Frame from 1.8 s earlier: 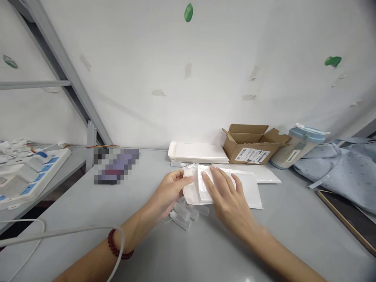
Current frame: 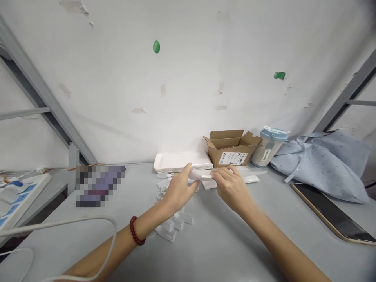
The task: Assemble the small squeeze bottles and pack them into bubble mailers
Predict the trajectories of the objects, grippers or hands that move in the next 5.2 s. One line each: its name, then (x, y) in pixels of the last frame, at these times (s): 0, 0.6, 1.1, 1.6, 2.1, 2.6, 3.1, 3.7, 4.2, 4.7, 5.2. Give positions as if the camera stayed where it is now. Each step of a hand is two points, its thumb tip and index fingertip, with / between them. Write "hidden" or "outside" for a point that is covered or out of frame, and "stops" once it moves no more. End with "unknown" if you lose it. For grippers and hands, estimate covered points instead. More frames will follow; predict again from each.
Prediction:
white bubble mailer: (220, 174) (237, 179) (252, 193) (246, 201) (248, 206) stops
white bubble mailer: (183, 160) (183, 160) (183, 160) (183, 160) (183, 160) (183, 160) (184, 160) (189, 172) (189, 178) (210, 195) (212, 198)
left hand: (199, 181)/(195, 164) (207, 190)/(205, 166) (221, 189)/(221, 197) (219, 206)/(217, 219) (218, 215)/(217, 231) (184, 166)/(186, 166) (176, 165)/(178, 169) (182, 182)/(185, 187) (159, 176)/(161, 178) (184, 197)/(185, 204) (184, 199)/(181, 208)
right hand: (222, 176)/(212, 179) (226, 174)/(216, 176) (218, 177)/(216, 182) (212, 186)/(213, 190) (214, 192)/(217, 194) (213, 186)/(217, 184) (212, 183)/(216, 184) (205, 183)/(197, 172) (208, 183)/(193, 174) (195, 212)/(184, 184) (194, 212)/(185, 184)

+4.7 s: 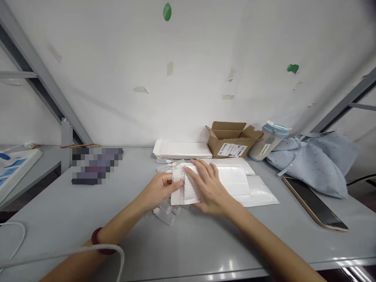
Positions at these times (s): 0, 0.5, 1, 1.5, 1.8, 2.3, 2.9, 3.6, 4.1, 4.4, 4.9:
white bubble mailer: (210, 182) (212, 184) (210, 174) (223, 172) (222, 176) (221, 176) (219, 176) (220, 175) (217, 180) (213, 182) (218, 176)
small clear squeeze bottle: hidden hidden hidden (178, 179) (178, 179) (172, 169) hidden hidden hidden hidden hidden
small clear squeeze bottle: (176, 187) (176, 187) (176, 187) (176, 187) (176, 187) (176, 187) (176, 187) (176, 187) (171, 175) (178, 177) hidden
left hand: (186, 182)/(186, 189) (186, 183)/(182, 191) (178, 173)/(172, 187) (162, 175)/(163, 178) (163, 184)/(162, 188) (164, 169)/(161, 175) (163, 173)/(162, 179) (155, 191)/(154, 192) (163, 177)/(159, 181) (172, 177)/(170, 181) (169, 171)/(171, 175)
right hand: (194, 196)/(186, 170) (193, 196)/(186, 169) (203, 179)/(190, 172) (208, 173)/(203, 161) (205, 177)/(200, 163) (203, 179)/(198, 164) (204, 177)/(198, 162) (204, 176)/(198, 160) (201, 181)/(193, 167) (200, 185)/(188, 172) (206, 177)/(198, 163)

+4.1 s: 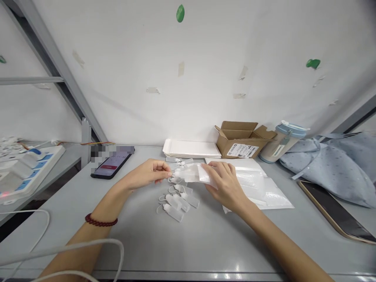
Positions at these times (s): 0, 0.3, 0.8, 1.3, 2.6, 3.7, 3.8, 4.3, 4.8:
white bubble mailer: (227, 179) (223, 181) (230, 176) (230, 176) (228, 187) (214, 183) (213, 183) (213, 180) (216, 179)
small clear squeeze bottle: (183, 189) (183, 189) (183, 189) (183, 189) (190, 179) hidden hidden hidden hidden
left hand: (173, 174)/(170, 178) (182, 175)/(179, 179) (178, 169)/(181, 172) (177, 177)/(177, 180) (193, 179)/(196, 178) (191, 182)/(180, 181) (190, 181)/(175, 180) (192, 179)/(184, 166) (187, 167)/(188, 184)
right hand: (211, 180)/(202, 166) (209, 183)/(198, 170) (215, 176)/(208, 162) (215, 173)/(211, 160) (209, 183)/(198, 172) (203, 192)/(197, 172) (203, 192)/(196, 172) (211, 186)/(192, 170) (214, 183)/(199, 176)

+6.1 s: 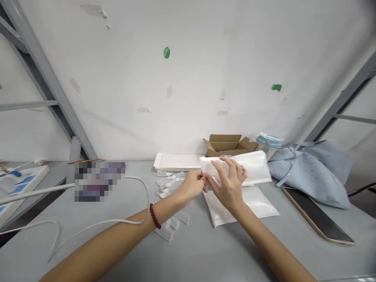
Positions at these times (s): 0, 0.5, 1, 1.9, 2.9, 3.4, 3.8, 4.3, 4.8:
white bubble mailer: (236, 170) (226, 176) stops
white bubble mailer: (179, 161) (179, 161) (179, 161) (184, 160) (191, 171) (190, 183) (202, 196) (207, 194) (210, 194)
small clear squeeze bottle: (164, 219) (164, 219) (164, 219) (164, 219) (164, 219) (164, 219) (164, 219) (164, 219) (169, 207)
left hand: (208, 177)/(210, 182) (206, 181)/(207, 181) (208, 174)/(205, 178) (180, 166)/(183, 168) unknown
right hand: (209, 171)/(212, 162) (209, 178)/(213, 172) (205, 188)/(212, 171) (206, 187)/(211, 170) (208, 183)/(196, 170) (199, 195)/(187, 179) (191, 210)/(184, 181) (195, 195)/(189, 182) (195, 194)/(191, 180)

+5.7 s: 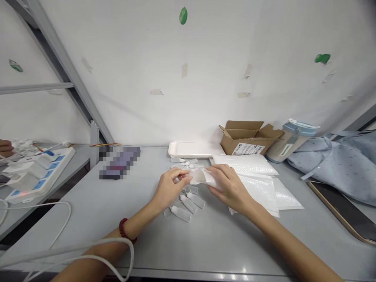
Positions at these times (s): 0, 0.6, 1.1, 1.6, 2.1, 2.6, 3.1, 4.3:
white bubble mailer: (234, 186) (233, 189) (235, 187) (236, 187) (235, 189) (232, 191) (223, 190) (231, 171)
small clear squeeze bottle: (189, 204) (189, 204) (189, 204) (189, 206) (185, 180) (193, 182) (192, 182) hidden
left hand: (190, 177)/(191, 174) (188, 176)/(189, 190) (176, 198)/(183, 200) (177, 199)/(180, 203) (180, 175)/(178, 178) (188, 176)/(190, 180) (191, 178)/(188, 187) (184, 230)/(192, 221)
right hand: (210, 183)/(205, 171) (210, 183)/(204, 173) (211, 181)/(206, 170) (211, 182)/(205, 171) (210, 185)/(204, 174) (208, 189)/(201, 179) (205, 192)/(201, 174) (220, 172)/(221, 160)

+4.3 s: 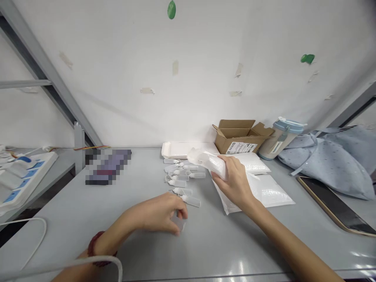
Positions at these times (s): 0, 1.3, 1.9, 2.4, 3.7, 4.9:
white bubble mailer: (226, 170) (219, 179) (219, 185) (219, 188) (214, 189) (226, 188)
left hand: (180, 234)/(187, 224) (177, 168)/(180, 169) (180, 172)/(183, 175) (187, 185)/(188, 187) (188, 179)/(192, 178) (192, 191)/(203, 183)
right hand: (215, 172)/(216, 160) (210, 181)/(208, 167) (208, 185)/(203, 172) (204, 190)/(200, 175) (203, 192)/(189, 183) (212, 190)/(207, 198)

